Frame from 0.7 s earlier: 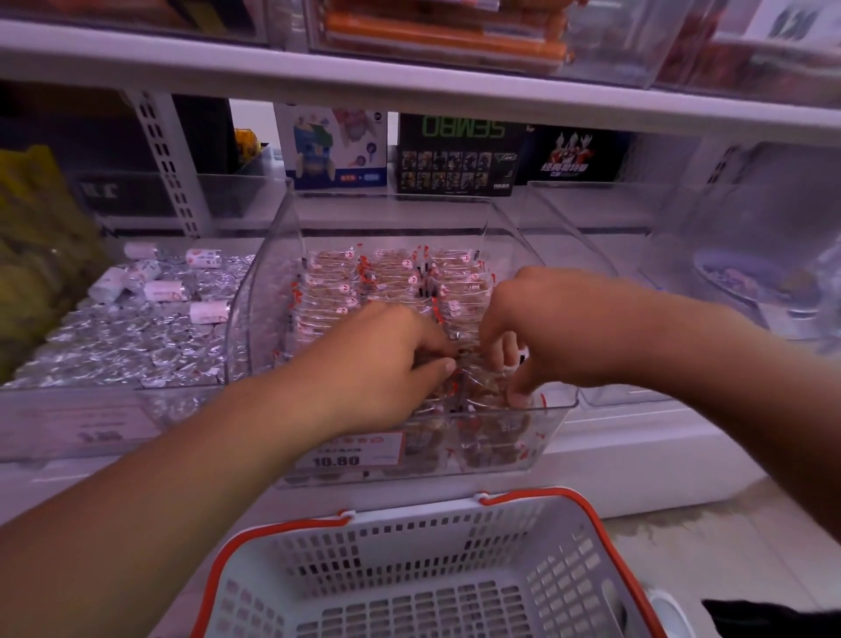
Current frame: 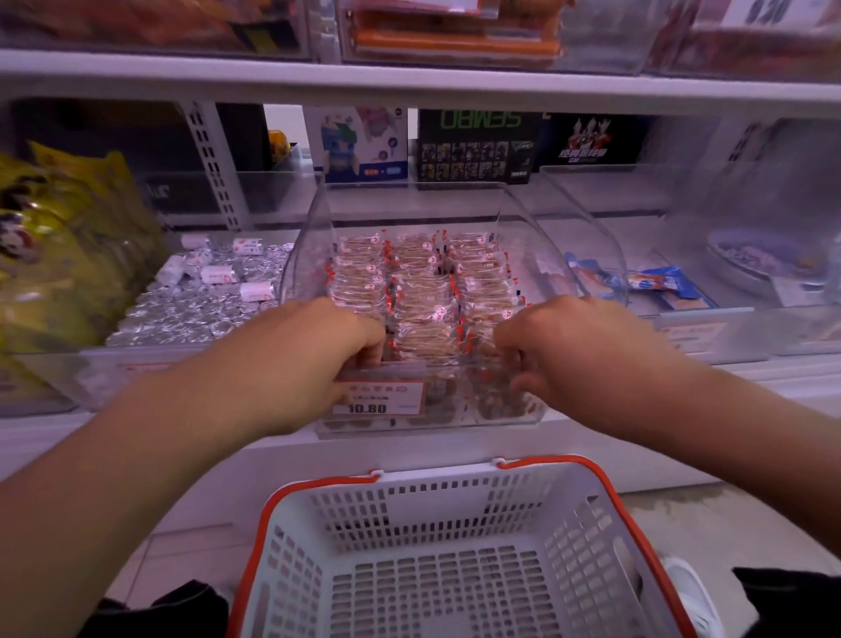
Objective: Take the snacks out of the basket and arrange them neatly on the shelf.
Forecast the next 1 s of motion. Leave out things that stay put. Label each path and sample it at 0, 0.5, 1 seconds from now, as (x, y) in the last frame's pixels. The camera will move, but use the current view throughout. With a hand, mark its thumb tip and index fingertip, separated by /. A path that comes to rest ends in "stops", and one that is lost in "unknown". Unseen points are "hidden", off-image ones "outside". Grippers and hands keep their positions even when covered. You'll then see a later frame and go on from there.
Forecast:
clear plastic bin of wrapped snacks: (423, 309) (429, 278) (436, 284)
left hand: (350, 390)/(364, 370) (365, 351)/(376, 330) (375, 368)/(394, 342)
right hand: (511, 385)/(521, 368) (508, 328)/(506, 317) (518, 344)/(523, 332)

